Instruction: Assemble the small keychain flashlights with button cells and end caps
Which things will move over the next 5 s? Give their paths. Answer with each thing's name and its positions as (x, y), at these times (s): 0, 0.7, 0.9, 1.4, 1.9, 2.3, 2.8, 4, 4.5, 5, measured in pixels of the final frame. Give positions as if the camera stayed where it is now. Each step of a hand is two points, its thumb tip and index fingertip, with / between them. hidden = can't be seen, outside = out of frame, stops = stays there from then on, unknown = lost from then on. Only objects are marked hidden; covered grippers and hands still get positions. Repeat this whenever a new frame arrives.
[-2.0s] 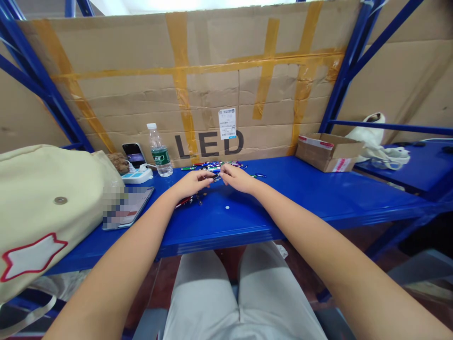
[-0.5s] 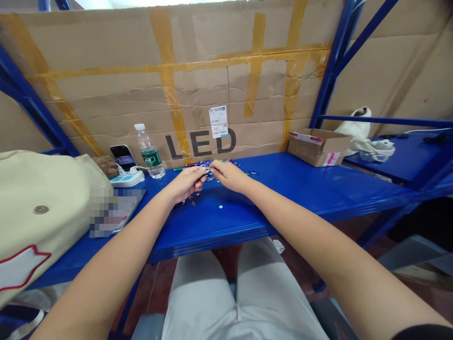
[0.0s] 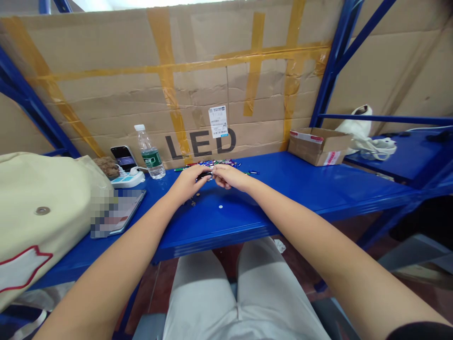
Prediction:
left hand: (210, 176)/(213, 172) (208, 177)/(209, 174) (204, 170)/(203, 169) (210, 175)/(209, 175) (212, 178)/(212, 177) (214, 173)/(213, 173) (213, 172)/(211, 176) (212, 176)/(212, 178) (212, 181)/(212, 181) (213, 177)/(214, 176)
right hand: (212, 170)/(215, 177) (207, 169)/(211, 183) (226, 155)/(226, 162) (213, 174)/(214, 176) (213, 176)/(215, 178) (214, 168)/(217, 177) (213, 166)/(216, 175) (214, 175)/(216, 176) (213, 178)/(215, 183) (215, 171)/(217, 177)

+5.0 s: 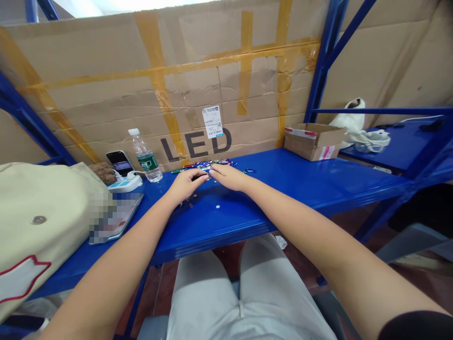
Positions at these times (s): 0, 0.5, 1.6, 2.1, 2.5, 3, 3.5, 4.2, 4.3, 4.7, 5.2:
dark keychain flashlight: (202, 175) (204, 174) (199, 172) (200, 174) (203, 172) (203, 175) (204, 175) (205, 176) (205, 177) (191, 168) (188, 164)
left hand: (208, 177)/(209, 177) (210, 174)/(209, 179) (201, 171)/(204, 174) (206, 172)/(203, 181) (207, 173)/(207, 180) (208, 175)/(207, 182) (208, 177)/(209, 167) (206, 178)/(211, 172) (207, 180)/(212, 175) (194, 169)/(195, 167) (190, 163)/(189, 163)
right hand: (210, 171)/(213, 177) (211, 174)/(213, 175) (224, 174)/(226, 175) (207, 178)/(210, 175) (210, 171)/(213, 179) (209, 175)/(212, 180) (211, 172)/(214, 180) (211, 177)/(217, 184) (211, 178)/(218, 184) (224, 161)/(226, 165) (226, 163)/(227, 168)

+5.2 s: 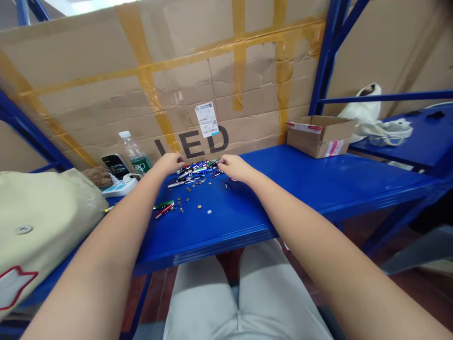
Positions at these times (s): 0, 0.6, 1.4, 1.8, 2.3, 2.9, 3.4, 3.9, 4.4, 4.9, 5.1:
green keychain flashlight: (165, 205) (172, 197) (202, 178) (201, 176) (204, 176) (198, 175) (199, 176) (200, 177) (201, 178) (195, 172) (190, 173)
left hand: (183, 165)/(183, 165) (167, 201)/(171, 199) (202, 182)/(206, 178) (201, 181)/(205, 178) (203, 180)/(206, 176) (199, 179)/(201, 176) (201, 180)/(201, 178) (201, 181)/(201, 180) (203, 183)/(205, 180) (197, 178)/(198, 175) (194, 177)/(195, 173)
right hand: (219, 165)/(220, 169) (203, 199)/(201, 198) (209, 172)/(208, 175) (207, 170)/(206, 173) (206, 172)/(205, 170) (211, 184)/(210, 184) (212, 183)/(211, 184) (211, 180)/(209, 177) (205, 173)/(208, 170) (210, 173)/(204, 167) (208, 182)/(204, 182)

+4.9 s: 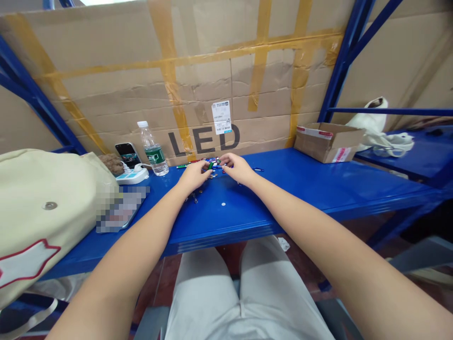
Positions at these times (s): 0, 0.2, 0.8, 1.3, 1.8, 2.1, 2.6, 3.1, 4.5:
green keychain flashlight: (210, 166) (205, 166) (210, 169) (208, 167) (194, 155) (194, 158) (199, 160) (204, 162) (207, 170)
left hand: (212, 172)/(212, 168) (209, 171)/(209, 167) (212, 174)/(213, 171) (212, 173)/(212, 164) (199, 160)/(196, 154) (200, 162)/(195, 157) (205, 162)/(199, 161) (212, 167)/(202, 157) (211, 173)/(212, 172)
right hand: (225, 167)/(219, 162) (221, 176)/(217, 176) (221, 170)/(220, 172) (224, 178)/(223, 178) (204, 190)/(202, 189) (207, 183)/(206, 183) (218, 172)/(216, 172) (228, 178)/(224, 178) (219, 178)/(216, 178)

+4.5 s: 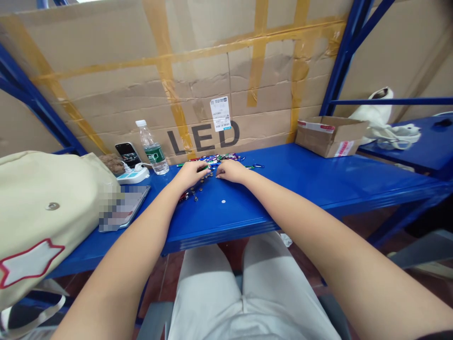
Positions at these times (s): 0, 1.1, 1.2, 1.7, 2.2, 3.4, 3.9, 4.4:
green keychain flashlight: (207, 168) (209, 169) (209, 169) (210, 167) (209, 168) (205, 165) (199, 162) (209, 165)
left hand: (210, 171)/(211, 170) (212, 173)/(214, 171) (213, 173)/(214, 171) (214, 171)/(214, 169) (214, 170)/(214, 169) (211, 166)/(211, 165) (205, 164)/(205, 163) (214, 169)/(214, 167)
right hand: (218, 176)/(216, 176) (218, 177)/(218, 178) (218, 177)/(219, 178) (214, 164)/(216, 168) (228, 170)/(228, 171) (209, 168)/(207, 166) (196, 188)/(195, 190) (215, 161)/(214, 162)

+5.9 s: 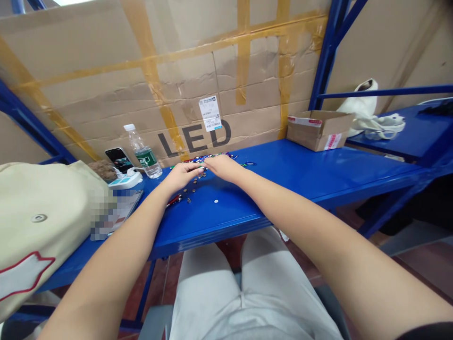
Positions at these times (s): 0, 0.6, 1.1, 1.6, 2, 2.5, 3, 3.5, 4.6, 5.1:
green keychain flashlight: (201, 166) (204, 163) (206, 164) (195, 165) (199, 169) (204, 167) (204, 166) (205, 167) (208, 163) (208, 161)
right hand: (203, 164)/(207, 167) (206, 153)/(210, 164) (207, 156)/(213, 163) (242, 167)/(241, 167) (241, 167)/(242, 167) (218, 165)/(218, 166) (212, 171)/(210, 165) (210, 170)/(212, 170) (212, 162)/(212, 168) (213, 161)/(214, 168)

